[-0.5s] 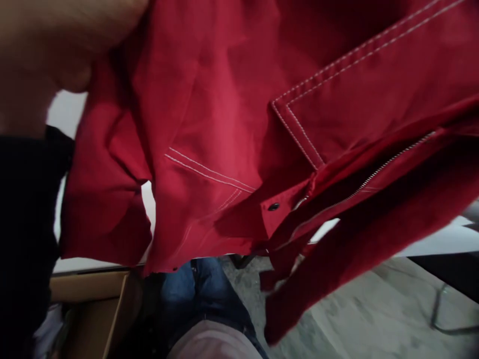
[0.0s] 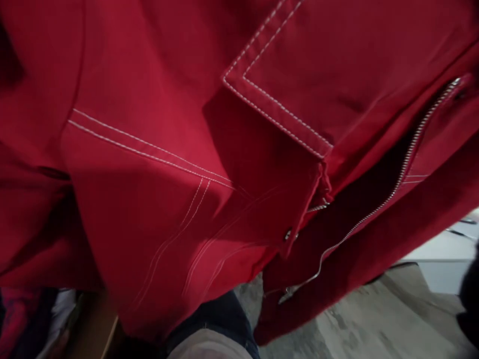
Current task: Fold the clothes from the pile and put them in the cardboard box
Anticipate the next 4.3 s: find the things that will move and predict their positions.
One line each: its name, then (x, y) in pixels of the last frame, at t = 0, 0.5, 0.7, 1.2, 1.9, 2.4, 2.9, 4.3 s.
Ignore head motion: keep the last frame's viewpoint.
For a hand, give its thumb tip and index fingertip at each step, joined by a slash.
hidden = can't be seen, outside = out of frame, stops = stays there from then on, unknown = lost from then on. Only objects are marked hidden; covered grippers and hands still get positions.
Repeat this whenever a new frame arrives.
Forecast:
red jacket with white stitching: hidden (240, 216) (234, 233) (221, 220) (229, 212) (258, 228) (247, 216) (293, 238)

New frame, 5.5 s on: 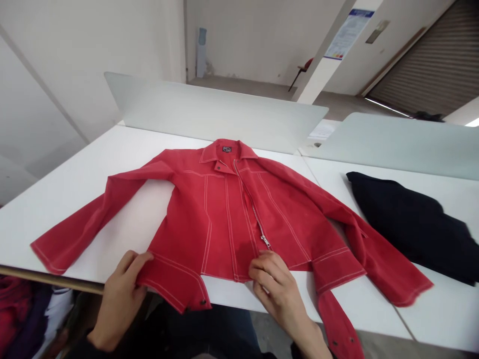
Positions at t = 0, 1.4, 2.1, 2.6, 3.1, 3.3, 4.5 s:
red jacket with white stitching: (236, 211) (218, 220) (222, 220) (228, 218) (227, 216) (226, 211) (224, 210)
left hand: (138, 275)/(154, 255) (143, 278)/(158, 266) (141, 285)/(155, 266) (162, 267)/(178, 238) (207, 162)/(201, 155) (205, 157)/(199, 152) (229, 161)/(233, 153)
right hand: (252, 272)/(244, 278) (162, 166)/(160, 165) (228, 163)/(226, 160) (248, 186)/(244, 183) (252, 225)/(250, 209) (249, 225)/(248, 208) (254, 222)/(251, 215)

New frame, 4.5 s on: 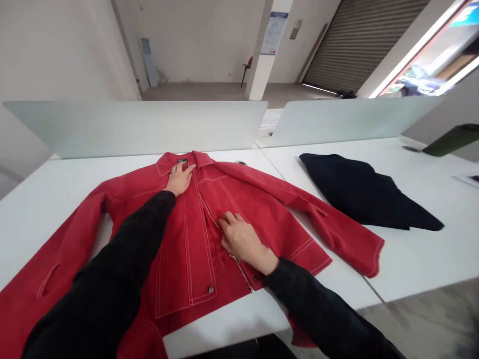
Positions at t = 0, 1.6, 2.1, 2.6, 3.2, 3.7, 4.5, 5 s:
left hand: (190, 175)/(193, 166) (195, 165)/(190, 157) (197, 177)/(195, 172) unknown
right hand: (225, 236)/(222, 228) (216, 237)/(204, 229) (211, 261)/(205, 247) (214, 262)/(204, 245) (231, 286)/(219, 278) (232, 269)/(221, 269) (215, 315)/(205, 289) (219, 295)/(209, 298)

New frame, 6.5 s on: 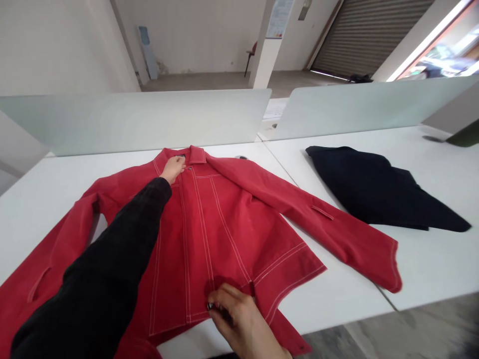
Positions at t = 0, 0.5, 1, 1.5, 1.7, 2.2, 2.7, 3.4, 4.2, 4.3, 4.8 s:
red jacket with white stitching: (193, 231) (196, 226) (194, 227) (189, 235) (187, 237) (189, 233) (189, 230) (175, 224) (178, 230) stops
left hand: (184, 158)/(187, 158) (180, 164)/(180, 164) (175, 207)/(176, 193) outside/(146, 319) outside/(140, 330) outside/(140, 316) outside/(125, 319) (71, 318)/(89, 287) (142, 328)/(152, 296) (142, 327)/(152, 298) (171, 300)/(181, 291)
right hand: (213, 311)/(202, 307) (217, 294)/(207, 293) (233, 303)/(223, 291) (240, 303)/(232, 294) (250, 305)/(240, 294) (216, 301)/(216, 304) (296, 318)/(282, 304) (219, 298)/(211, 288) (270, 271)/(261, 259) (267, 275)/(258, 263) (202, 301)/(196, 301)

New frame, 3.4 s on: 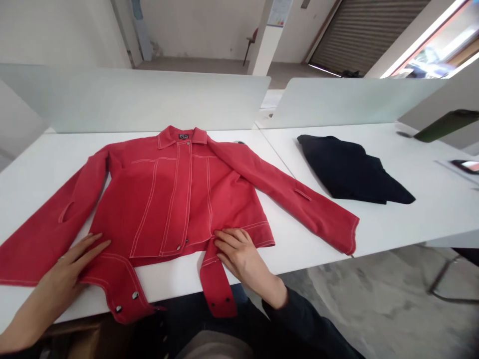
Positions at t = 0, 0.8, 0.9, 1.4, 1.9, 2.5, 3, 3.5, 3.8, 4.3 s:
left hand: (93, 268)/(109, 242) (157, 273)/(163, 252) (158, 271)/(163, 253) (181, 251)/(189, 246) (193, 249)/(197, 249) (193, 252)/(199, 248) (190, 255)/(201, 246) (190, 265)/(202, 247) (189, 261)/(200, 245) (193, 246)/(199, 244)
right hand: (221, 250)/(214, 243) (262, 231)/(254, 223) (259, 233)/(252, 225) (207, 251)/(201, 253) stops

